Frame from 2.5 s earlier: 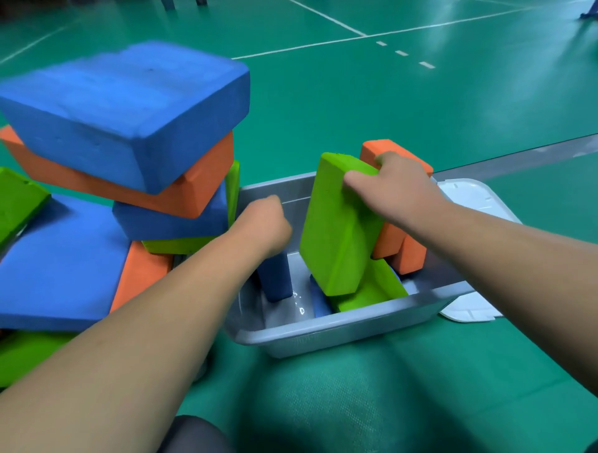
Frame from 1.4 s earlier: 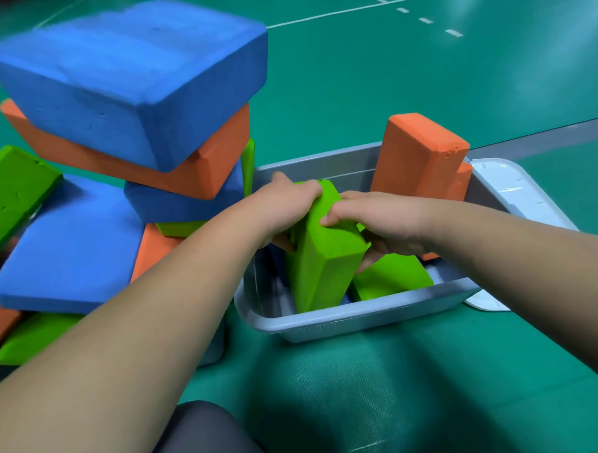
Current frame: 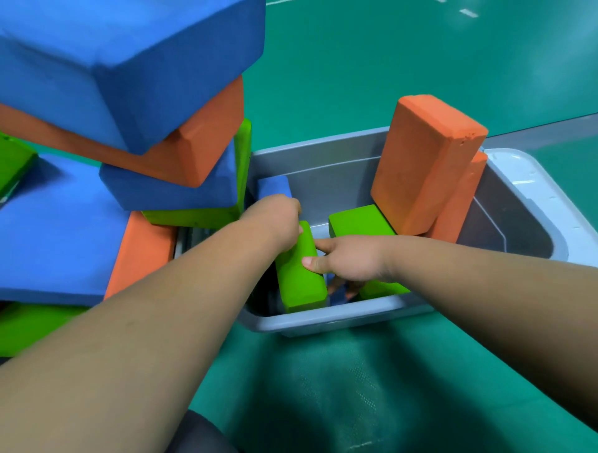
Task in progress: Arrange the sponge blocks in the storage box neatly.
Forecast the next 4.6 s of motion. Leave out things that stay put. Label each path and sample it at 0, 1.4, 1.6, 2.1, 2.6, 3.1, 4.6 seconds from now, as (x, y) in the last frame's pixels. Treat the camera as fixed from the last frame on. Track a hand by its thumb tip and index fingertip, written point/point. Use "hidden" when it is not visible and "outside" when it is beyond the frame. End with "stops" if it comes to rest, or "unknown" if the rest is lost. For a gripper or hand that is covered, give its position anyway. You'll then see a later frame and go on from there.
green sponge block: (300, 268) (291, 282) (288, 287) stops
green sponge block: (364, 229) (364, 229) (364, 229) (372, 251) (360, 253) (349, 221) (327, 208)
left hand: (300, 228)/(294, 216) (285, 279)/(297, 228) (323, 256)/(322, 232) (340, 280)/(337, 264) (328, 288)/(325, 235) (328, 228)/(325, 188) (319, 216)/(307, 207)
right hand: (296, 261)/(302, 252) (369, 250)/(372, 258) (393, 226)/(399, 244) (399, 277)/(417, 274) (373, 246)/(386, 252) (335, 238)/(355, 239) (335, 236)/(344, 234)

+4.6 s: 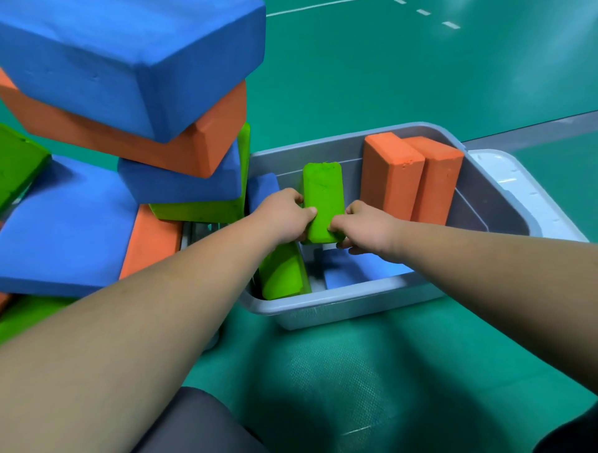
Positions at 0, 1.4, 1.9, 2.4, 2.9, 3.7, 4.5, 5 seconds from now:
green sponge block: (323, 201) (304, 191) (304, 194) (302, 190) (335, 238) stops
orange sponge block: (391, 176) (391, 176) (391, 176) (391, 176) (391, 176) (421, 184) (374, 173) (328, 123)
left hand: (316, 210)/(305, 202) (300, 217)/(293, 184) (298, 218)/(293, 194) (296, 222)/(302, 183) (305, 225)/(298, 204) (385, 220)/(375, 167) (362, 144)/(348, 166) (296, 149)/(297, 148)
right hand: (331, 227)/(340, 226) (314, 191)/(322, 209) (312, 198)/(312, 180) (318, 199)/(309, 184) (360, 201)/(348, 211) (391, 182)/(415, 167) (376, 155)/(363, 145) (350, 162)/(362, 145)

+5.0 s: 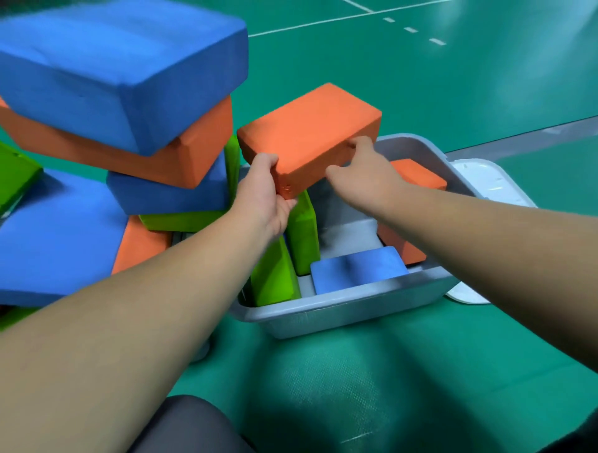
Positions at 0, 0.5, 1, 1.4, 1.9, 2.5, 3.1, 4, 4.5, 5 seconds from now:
orange sponge block: (310, 135) (295, 150) stops
blue sponge block: (358, 270) (358, 270) (358, 270) (360, 278) (351, 278) (352, 256) (348, 226) (311, 262) (311, 262) (316, 261)
left hand: (280, 160)/(282, 159) (299, 216)/(297, 224) (318, 239)/(325, 225) (313, 249)/(322, 231) (306, 243)/(327, 223) (299, 239)/(328, 222) (296, 256)/(294, 228) (302, 266)/(287, 240) (299, 283)/(287, 247) (285, 227)/(276, 229)
right hand: (332, 172)/(344, 156) (339, 201)/(319, 184) (385, 241)/(391, 246) (385, 260)/(380, 250) (351, 245)/(374, 249) (341, 231)/(362, 234) (315, 174)/(330, 172) (310, 242)/(321, 240) (305, 250)/(326, 260) (307, 198)/(330, 212)

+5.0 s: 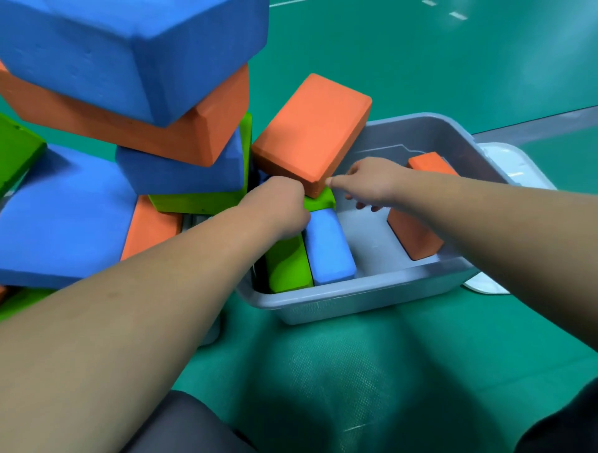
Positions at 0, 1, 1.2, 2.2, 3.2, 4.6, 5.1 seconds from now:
orange sponge block: (312, 133) (321, 127) (318, 125) (391, 117) (373, 246) (374, 239) (374, 239)
orange sponge block: (422, 210) (422, 210) (422, 210) (422, 210) (422, 210) (439, 180) (420, 106)
left hand: (301, 211)/(292, 213) (306, 187)/(293, 168) (295, 197)/(291, 178) (336, 242)/(316, 215) (325, 250)/(314, 212) (356, 246)/(351, 214) (348, 238)/(358, 207)
right hand: (326, 181)/(349, 197) (338, 151)/(342, 154) (335, 162)/(341, 145) (403, 53)/(411, 51) (344, 208)/(349, 210) (404, 169)/(422, 141) (389, 99)/(412, 68)

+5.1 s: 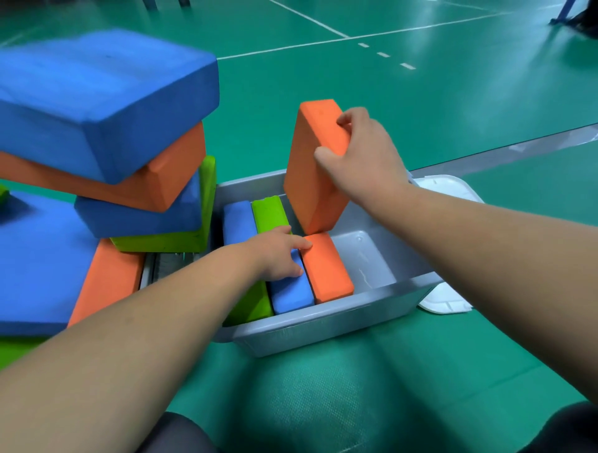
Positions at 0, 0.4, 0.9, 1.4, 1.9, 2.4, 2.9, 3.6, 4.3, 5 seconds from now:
orange sponge block: (315, 168) (309, 179) (298, 197) (296, 209) stops
blue sponge block: (103, 98) (103, 98) (103, 98) (103, 98) (103, 98) (103, 98) (101, 82) (333, 120) (365, 241) (358, 264)
left hand: (302, 268)/(311, 239) (302, 269)/(314, 237) (301, 271)/(313, 238) (298, 271)/(310, 239) (295, 274)/(308, 241) (228, 145)/(251, 140) (119, 155)/(111, 55) (331, 192)/(350, 120) (347, 279)/(334, 253) (313, 270)/(300, 243)
right hand: (322, 149)/(342, 123) (303, 177)/(323, 158) (294, 220)/(309, 198) (313, 220)/(310, 200) (314, 229)/(305, 204) (274, 156)/(274, 165) (180, 55)/(187, 80) (397, 101)/(387, 111) (360, 258)/(384, 255) (346, 243)/(359, 250)

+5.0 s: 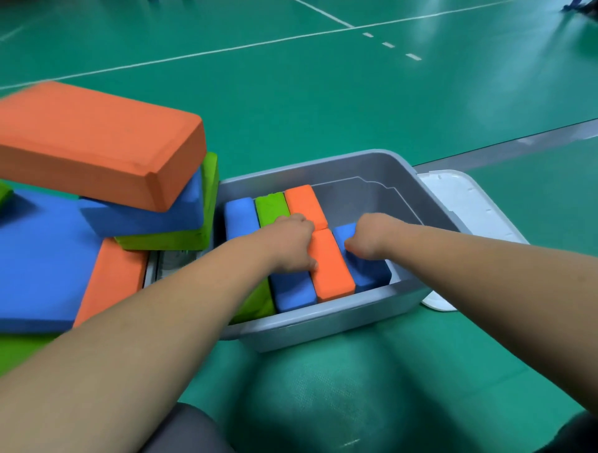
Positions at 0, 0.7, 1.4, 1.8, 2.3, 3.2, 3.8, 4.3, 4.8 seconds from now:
orange sponge block: (98, 142) (85, 136) (163, 97) (312, 102) (351, 151) (322, 191) (309, 188) stops
blue sponge block: (145, 216) (145, 216) (145, 216) (145, 216) (145, 216) (145, 216) (145, 216) (122, 163) (237, 144)
left hand: (318, 268)/(305, 241) (174, 179)/(166, 114) (221, 166)/(230, 81) (294, 169)/(274, 95) (320, 272)/(324, 238) (315, 271)/(327, 239) (258, 184)/(274, 171) (179, 215)/(184, 154) (263, 233)/(285, 150)
right hand: (350, 241)/(363, 248) (293, 192)/(303, 203) (253, 141)/(243, 63) (338, 150)/(360, 103) (362, 154)/(395, 120) (338, 220)/(338, 190) (323, 209)/(329, 208) (271, 195)/(273, 202) (323, 95)/(324, 117)

